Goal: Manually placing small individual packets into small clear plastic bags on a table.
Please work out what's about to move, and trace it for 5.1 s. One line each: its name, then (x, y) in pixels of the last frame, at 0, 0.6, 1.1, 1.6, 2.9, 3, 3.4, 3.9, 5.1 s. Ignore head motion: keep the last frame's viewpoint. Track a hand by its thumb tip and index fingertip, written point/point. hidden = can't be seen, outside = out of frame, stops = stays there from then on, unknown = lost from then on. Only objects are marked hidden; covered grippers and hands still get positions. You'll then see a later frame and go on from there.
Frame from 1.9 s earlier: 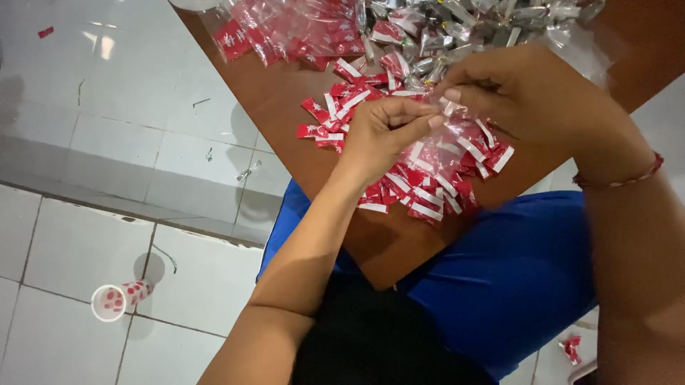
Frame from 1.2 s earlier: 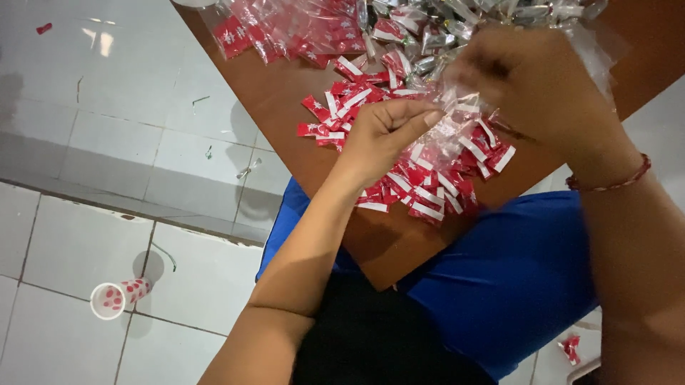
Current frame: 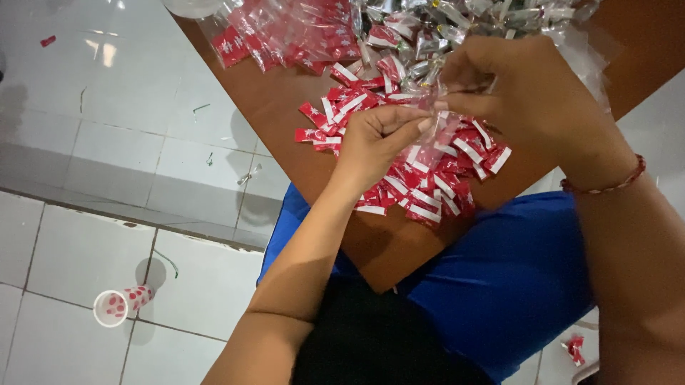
small clear plastic bag: (435, 126) (425, 113) (419, 114) (415, 114) (427, 113) (433, 121) (447, 127) (438, 128) (432, 117)
red snowflake packet: hidden hidden hidden hidden (462, 82) (465, 81) (475, 83) (439, 105) (448, 102)
left hand: (425, 126)/(431, 115) (420, 116)/(424, 104) (415, 116)/(417, 102) (420, 126)/(419, 99) (411, 130)/(413, 109) (421, 137)/(433, 120) (433, 141)/(442, 125) (430, 143)/(437, 125) (422, 126)/(427, 112)
right hand: (442, 104)/(452, 82) (433, 107)/(444, 108) (431, 101)/(433, 101) (430, 128)/(427, 121) (481, 104)/(474, 83) (478, 90)/(488, 69) (477, 79)/(493, 77) (448, 102)/(453, 86) (462, 102)/(469, 87)

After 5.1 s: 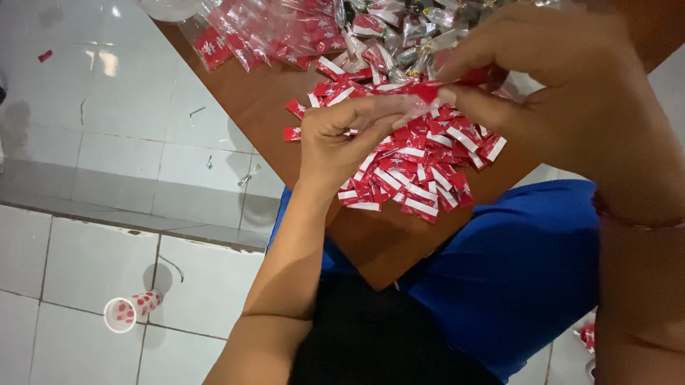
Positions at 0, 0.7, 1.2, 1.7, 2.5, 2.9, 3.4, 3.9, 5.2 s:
small clear plastic bag: (412, 109) (415, 113) (416, 116) (420, 117) (411, 99) (410, 77) (396, 89) (399, 85) (400, 76)
red snowflake packet: (426, 92) (413, 99) (409, 103) (413, 102) (413, 101) (424, 91) (417, 111) (415, 104) (391, 91)
left hand: (403, 119)/(406, 104) (406, 122)/(415, 107) (406, 132)/(408, 106) (418, 138)/(426, 115) (396, 114)/(404, 93) (385, 112)/(389, 76) (401, 118)/(408, 92) (394, 113)/(396, 81) (375, 102)/(371, 76)
right hand: (440, 91)/(447, 75) (430, 102)/(434, 93) (428, 100)/(433, 102) (428, 101)/(433, 98) (440, 104)/(430, 86) (451, 88)/(460, 71) (433, 94)/(417, 80) (449, 74)/(433, 77) (470, 39)/(465, 22)

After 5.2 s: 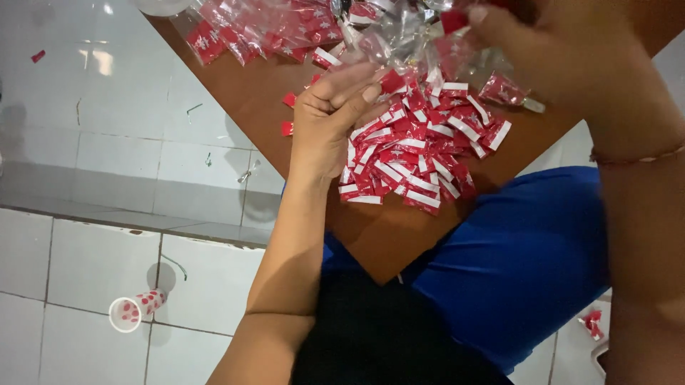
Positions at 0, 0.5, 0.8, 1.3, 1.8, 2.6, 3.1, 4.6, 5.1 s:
small clear plastic bag: (398, 66) (407, 69) (398, 68) (409, 72) (421, 85) (427, 96) (429, 97) (383, 80) (386, 79)
red snowflake packet: (390, 82) (395, 83) (400, 84) (410, 95) (416, 110) (423, 115) (425, 118) (378, 97) (382, 97)
red snowflake packet: (454, 20) (437, 42) (429, 53) (413, 74) (412, 91) (402, 107) (401, 106) (353, 81) (356, 81)
left hand: (373, 95)/(369, 68) (380, 95)/(375, 69) (383, 97)/(379, 69) (393, 104)/(391, 74) (403, 111)/(407, 88) (416, 123)/(418, 91) (415, 119)/(421, 89) (368, 92)/(361, 66) (370, 94)/(364, 68)

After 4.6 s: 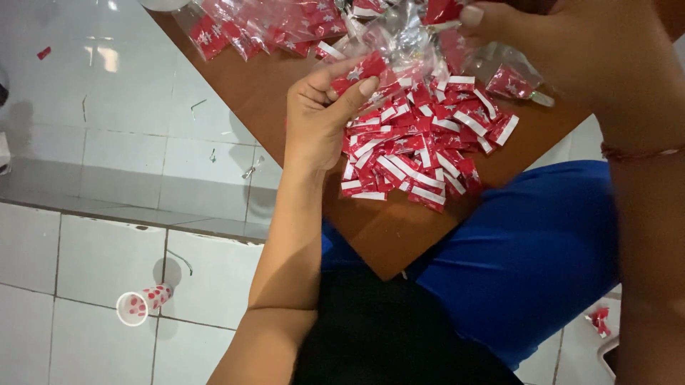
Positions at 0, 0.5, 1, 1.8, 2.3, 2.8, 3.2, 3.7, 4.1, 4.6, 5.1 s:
small clear plastic bag: (387, 73) (390, 72) (420, 80) (433, 95) (439, 99) (428, 94) (433, 98) (412, 78) (421, 94) stops
red snowflake packet: (382, 91) (386, 91) (413, 102) (424, 121) (433, 121) (420, 122) (436, 119) (435, 91) (442, 108) (445, 107) (448, 104)
red snowflake packet: (356, 74) (360, 74) (387, 90) (405, 106) (419, 109) (415, 105) (421, 109) (412, 91) (419, 110) stops
red snowflake packet: hidden (435, 23) (423, 55) (413, 83) (411, 98) (409, 80) (406, 93) (390, 87) (399, 112) stops
left hand: (372, 86)/(365, 58) (373, 88)/(368, 61) (402, 101)/(397, 66) (423, 114)/(428, 97) (433, 122)/(437, 97) (407, 97)/(361, 122) (419, 110)/(420, 100) (396, 93)/(392, 89) (402, 93)/(400, 74) (396, 91)/(394, 82) (395, 90)/(395, 80)

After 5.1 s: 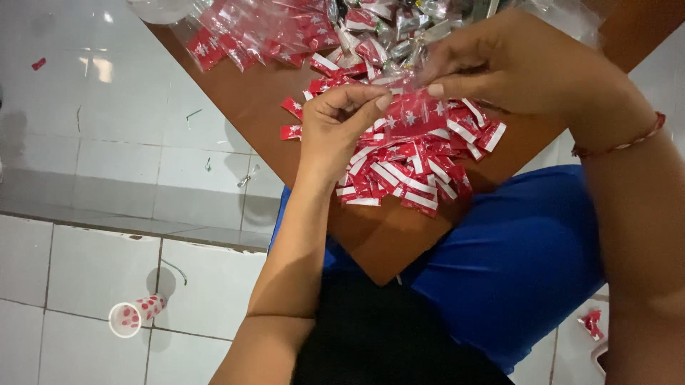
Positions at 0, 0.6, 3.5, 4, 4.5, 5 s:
small clear plastic bag: (413, 103) (405, 85) hidden hidden hidden hidden
red snowflake packet: (436, 113) (425, 91) hidden hidden hidden hidden
red snowflake packet: (412, 115) (405, 95) hidden hidden hidden hidden
red snowflake packet: (392, 120) (385, 98) hidden hidden hidden hidden
left hand: (385, 101)/(384, 91) (380, 104)/(380, 98) (299, 129)/(262, 116) (319, 110)/(278, 94) outside (359, 94)/(399, 24)
right hand: (434, 94)/(420, 86) (442, 64)/(434, 64) unknown

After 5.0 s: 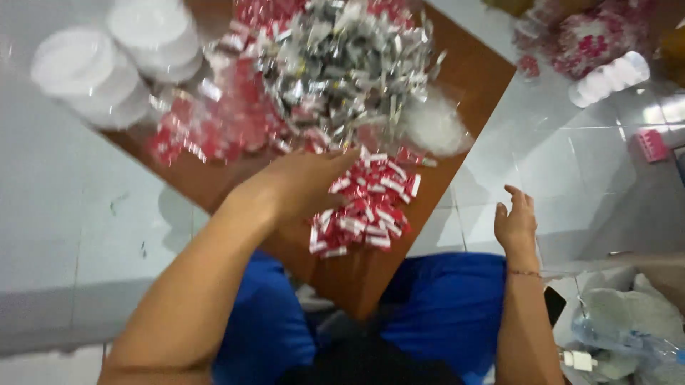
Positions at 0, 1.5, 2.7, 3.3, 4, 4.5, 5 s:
left hand: (335, 208)/(352, 158) (381, 218)/(395, 184) (323, 157)/(316, 129) (414, 99)/(405, 103) (320, 107)/(325, 103) (319, 112)/(325, 107) (320, 114)/(320, 106)
right hand: (505, 206)/(511, 190) (439, 215)/(451, 222) (453, 233)/(463, 232) (464, 256)/(474, 241) (461, 251)/(473, 239) (457, 231)/(470, 240) (437, 247)/(432, 238)

